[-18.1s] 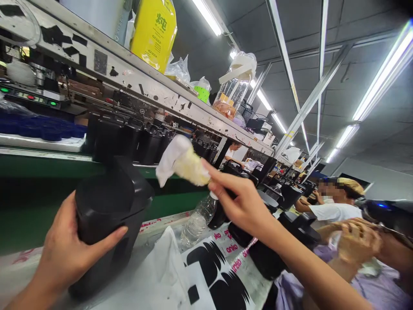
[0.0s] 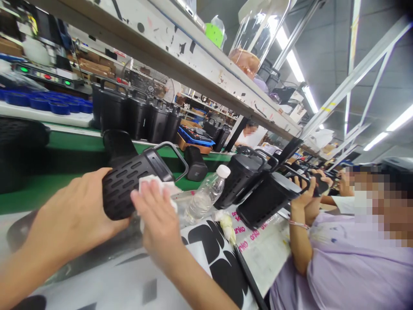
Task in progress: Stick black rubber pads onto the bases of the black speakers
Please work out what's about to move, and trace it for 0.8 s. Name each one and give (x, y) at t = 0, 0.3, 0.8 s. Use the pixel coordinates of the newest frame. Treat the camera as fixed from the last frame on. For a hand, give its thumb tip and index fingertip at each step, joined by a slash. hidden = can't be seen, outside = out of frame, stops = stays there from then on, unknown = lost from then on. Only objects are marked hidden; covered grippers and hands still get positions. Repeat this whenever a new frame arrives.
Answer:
white wiping cloth: (159, 198) (157, 266) (127, 256)
right hand: (153, 216)/(135, 197) (178, 236)/(161, 218) (144, 238)/(124, 219)

